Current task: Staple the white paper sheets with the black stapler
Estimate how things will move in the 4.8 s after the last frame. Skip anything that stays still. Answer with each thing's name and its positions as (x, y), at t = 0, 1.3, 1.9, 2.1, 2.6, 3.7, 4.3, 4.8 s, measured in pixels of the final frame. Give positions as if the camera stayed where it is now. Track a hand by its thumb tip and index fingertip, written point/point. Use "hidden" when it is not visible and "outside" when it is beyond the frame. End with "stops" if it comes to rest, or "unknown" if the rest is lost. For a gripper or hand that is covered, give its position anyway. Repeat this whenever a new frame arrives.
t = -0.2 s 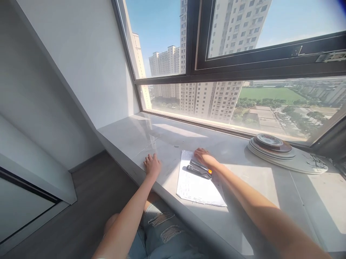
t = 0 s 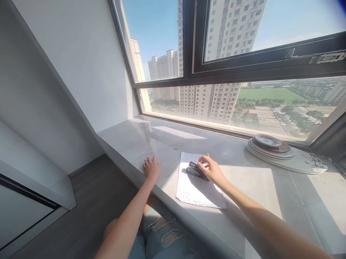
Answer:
black stapler with orange tip: (198, 171) (196, 168) (201, 168) (201, 168) (201, 168) (196, 166) (197, 166) (204, 164)
right hand: (199, 163)/(199, 162) (203, 173)/(199, 167) (214, 168)/(205, 164) (214, 169)/(204, 164) (210, 167)/(203, 164) (206, 174)/(198, 169) (208, 171)/(199, 168) (206, 168)/(207, 164)

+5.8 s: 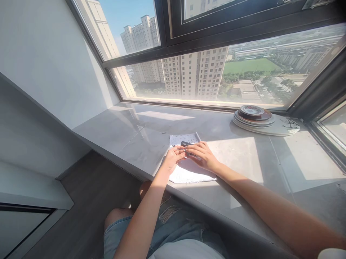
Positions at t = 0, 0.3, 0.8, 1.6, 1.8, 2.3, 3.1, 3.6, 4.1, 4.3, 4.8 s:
small silver staple strip: (164, 133) (164, 133) (164, 133) hidden hidden hidden (172, 145) (172, 146) hidden hidden hidden
left hand: (187, 154)/(185, 149) (186, 151)/(183, 147) (162, 138)/(161, 138) (162, 141)/(166, 140) (164, 143)/(168, 142) (173, 143)/(175, 141) (178, 148)/(179, 146) (178, 148)/(177, 146) (172, 149)/(173, 145) (177, 153)/(177, 144) (176, 152)/(177, 145)
right hand: (189, 156)/(185, 152) (190, 154)/(186, 152) (213, 139)/(212, 139) (214, 140)/(211, 135) (214, 140)/(212, 135) (215, 140)/(212, 136) (215, 141)/(212, 137) (214, 141)/(212, 137) (207, 137)/(203, 137) (188, 151)/(186, 146) (189, 150)/(186, 145)

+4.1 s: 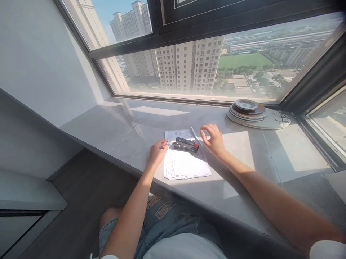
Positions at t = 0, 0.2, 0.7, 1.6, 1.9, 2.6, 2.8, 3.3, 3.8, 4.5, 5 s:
black stapler with orange tip: (186, 145) (182, 145) (182, 143) (208, 149) (208, 149) (208, 149) (208, 149) (208, 149) (184, 147) (217, 148) (217, 149)
white paper sheets with writing: (185, 156) (185, 156) (185, 156) (185, 156) (201, 162) (163, 159) (174, 160) (184, 162) (180, 157) stops
left hand: (167, 145)/(168, 142) (172, 149)/(171, 140) (170, 148)/(172, 141) (159, 144)/(161, 141) (159, 144)/(161, 141) (139, 147)/(141, 142) (139, 147)/(141, 142) (140, 147)/(141, 142) (143, 145)/(145, 141) (168, 144)/(169, 139) (168, 144)/(169, 139)
right hand: (202, 133)/(198, 132) (183, 147)/(181, 142) (184, 146)/(181, 141) (207, 131)/(205, 129) (194, 137)/(194, 130) (158, 137)/(156, 129) (168, 139)/(166, 131) (182, 136)/(179, 131) (182, 151)/(184, 144) (217, 150)/(214, 143) (217, 152)/(214, 148)

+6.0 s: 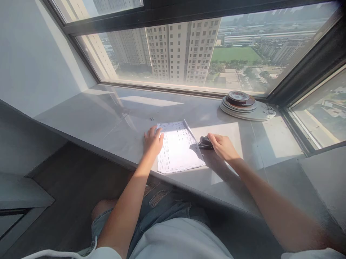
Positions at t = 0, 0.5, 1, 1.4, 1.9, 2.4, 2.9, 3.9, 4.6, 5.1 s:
black stapler with orange tip: (207, 142) (197, 143) (194, 144) (194, 142) (194, 143) (195, 143) (194, 143) (205, 144) (210, 139) (217, 135)
left hand: (161, 135)/(163, 130) (195, 158)/(199, 151) (195, 159)/(201, 153) (197, 159)/(203, 156) (198, 159)/(203, 157) (198, 159)/(205, 152) (198, 159)/(205, 152) (198, 158)/(201, 158) (198, 158)/(201, 147) (191, 153)/(196, 145)
right hand: (208, 134)/(213, 146) (206, 136)/(213, 146) (204, 136)/(206, 145) (203, 136)/(207, 146) (203, 137)/(206, 145) (203, 138)/(205, 146) (202, 137)/(204, 145) (197, 141)/(200, 143) (210, 136)/(215, 138) (216, 139)/(219, 138)

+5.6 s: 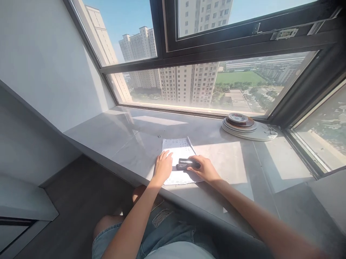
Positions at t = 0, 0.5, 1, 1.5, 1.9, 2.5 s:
left hand: (171, 159)/(174, 154) (168, 155)/(172, 154) (160, 152)/(167, 152) (170, 156)/(176, 153) (167, 151)/(166, 151) (194, 167)/(189, 162)
right hand: (189, 167)/(188, 161) (198, 163)/(191, 160) (190, 169)/(188, 164) (196, 174)/(185, 171) (190, 166)/(190, 160) (194, 168)/(189, 166)

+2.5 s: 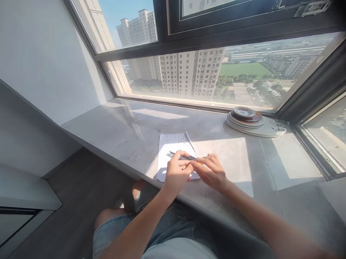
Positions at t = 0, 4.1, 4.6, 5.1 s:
left hand: (196, 165)/(190, 159) (163, 137)/(165, 138) (171, 149)/(176, 145) (172, 152)/(178, 153)

